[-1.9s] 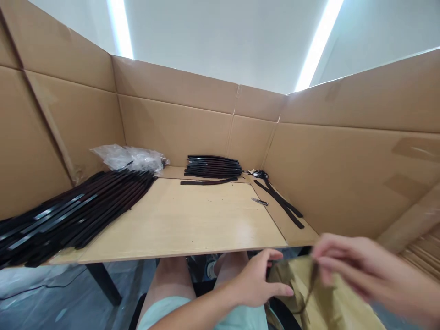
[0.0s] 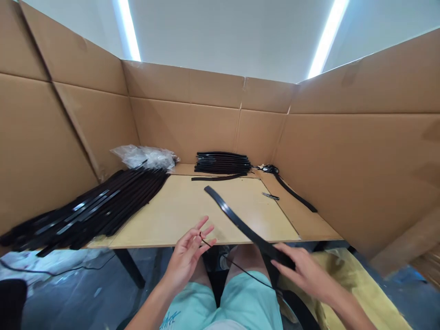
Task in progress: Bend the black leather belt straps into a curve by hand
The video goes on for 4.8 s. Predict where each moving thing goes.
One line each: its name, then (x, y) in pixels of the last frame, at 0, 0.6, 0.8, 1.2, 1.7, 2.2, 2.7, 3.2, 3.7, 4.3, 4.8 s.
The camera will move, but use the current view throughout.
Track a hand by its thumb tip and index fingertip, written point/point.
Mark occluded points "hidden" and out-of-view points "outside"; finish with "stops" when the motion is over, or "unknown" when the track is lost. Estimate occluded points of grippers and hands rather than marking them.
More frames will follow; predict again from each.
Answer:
thin black cord: (244, 271) (224, 271) (233, 274) hidden hidden hidden hidden (233, 274) hidden hidden (235, 274)
black leather strap: (253, 237) (244, 246) (250, 251) (254, 251) (241, 261) stops
left hand: (200, 234)/(201, 242) (187, 232)/(187, 234) (202, 239)/(203, 242) (205, 256)/(214, 252) (213, 265)/(221, 261) (216, 267)/(222, 262) (216, 269)/(224, 264) (215, 268)/(223, 264) (214, 271)/(223, 267) stops
right hand: (276, 259)/(271, 250) (268, 263)/(266, 261) (253, 254)/(245, 242) (240, 258)/(235, 243) (234, 269)/(228, 257) (231, 272)/(227, 258) (232, 271)/(227, 259) (234, 264)/(228, 260) (235, 269)/(230, 258) (234, 272)/(231, 260) (235, 266)/(232, 259)

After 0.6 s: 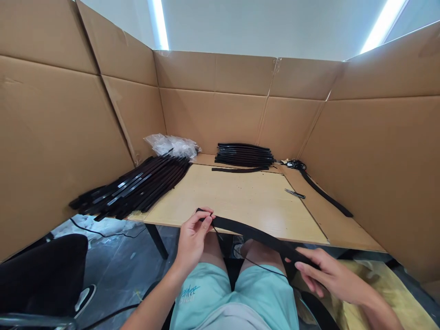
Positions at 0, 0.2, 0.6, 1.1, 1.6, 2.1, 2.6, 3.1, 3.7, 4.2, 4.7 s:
thin black cord: (247, 260) (257, 265) hidden hidden hidden hidden (256, 265) hidden hidden (257, 265) (256, 263)
black leather strap: (268, 240) (278, 246) (282, 247) (267, 254) (267, 256) (267, 257) (267, 256) (268, 256) (268, 256) (268, 256) (283, 257)
left hand: (212, 217)/(212, 220) (227, 227)/(226, 229) (229, 243)/(237, 241) (235, 253)/(244, 250) (238, 254)/(244, 251) (238, 257)/(247, 253) (237, 255)/(246, 254) (236, 258)/(246, 256) (238, 259)/(246, 255) (238, 260)/(247, 256) (231, 256)/(240, 255)
right hand: (294, 261)/(289, 259) (278, 250)/(268, 236) (262, 251)/(257, 236) (256, 260)/(249, 247) (254, 262)/(248, 249) (255, 262)/(248, 249) (257, 255)/(249, 251) (258, 261)/(251, 249) (257, 263)/(252, 251) (258, 257)/(253, 250) (261, 253)/(260, 251)

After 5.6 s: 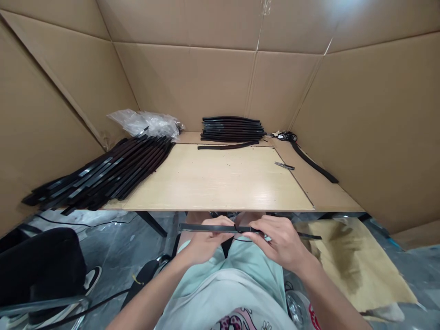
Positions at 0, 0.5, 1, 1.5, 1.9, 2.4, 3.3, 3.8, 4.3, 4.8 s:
thin black cord: (242, 241) (238, 216) (235, 197) (230, 191) (225, 189) (226, 180) (224, 189) (223, 186) (227, 184) (231, 180)
black leather strap: (249, 230) (250, 224) (245, 144) (240, 156) (241, 158) (247, 164) (238, 160) (239, 161) (245, 155) (248, 154)
left hand: (234, 231)/(234, 231) (234, 224)/(231, 226) (226, 141)/(224, 149) (224, 154)/(226, 160) (221, 159)/(222, 164) (223, 170)/(226, 167) (224, 156)/(223, 163) (225, 161)/(224, 167) (215, 147)/(215, 148) (213, 147)/(213, 151)
right hand: (250, 235)/(249, 227) (248, 228)/(245, 222) (230, 140)/(233, 144) (228, 153)/(234, 158) (226, 157)/(232, 162) (234, 166)/(236, 165) (226, 163)/(229, 165) (232, 166)/(225, 160) (240, 159)/(236, 152) (242, 158)/(238, 152)

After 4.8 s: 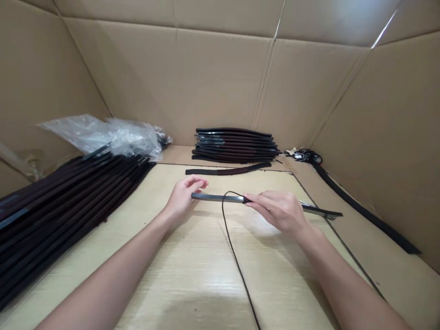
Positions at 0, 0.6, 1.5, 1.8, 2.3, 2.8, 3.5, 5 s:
thin black cord: (235, 257) (262, 251) (259, 251) (260, 250) (259, 265) (257, 271) (214, 278) (233, 279)
black leather strap: (265, 202) (266, 205) (270, 205) (271, 204) (256, 210) (250, 212) (266, 201) (232, 219)
left hand: (206, 182)/(206, 184) (234, 178)/(234, 177) (222, 175)/(220, 172) (224, 176)/(220, 172) (214, 189)/(223, 192) (232, 219)/(233, 205) (212, 193)/(209, 198) (230, 212)/(229, 212)
right hand: (255, 206)/(247, 196) (251, 208)/(245, 196) (250, 206)/(244, 197) (252, 206)/(244, 196) (246, 212)/(237, 200) (241, 216)/(232, 204) (256, 204)/(248, 193) (239, 224)/(232, 211)

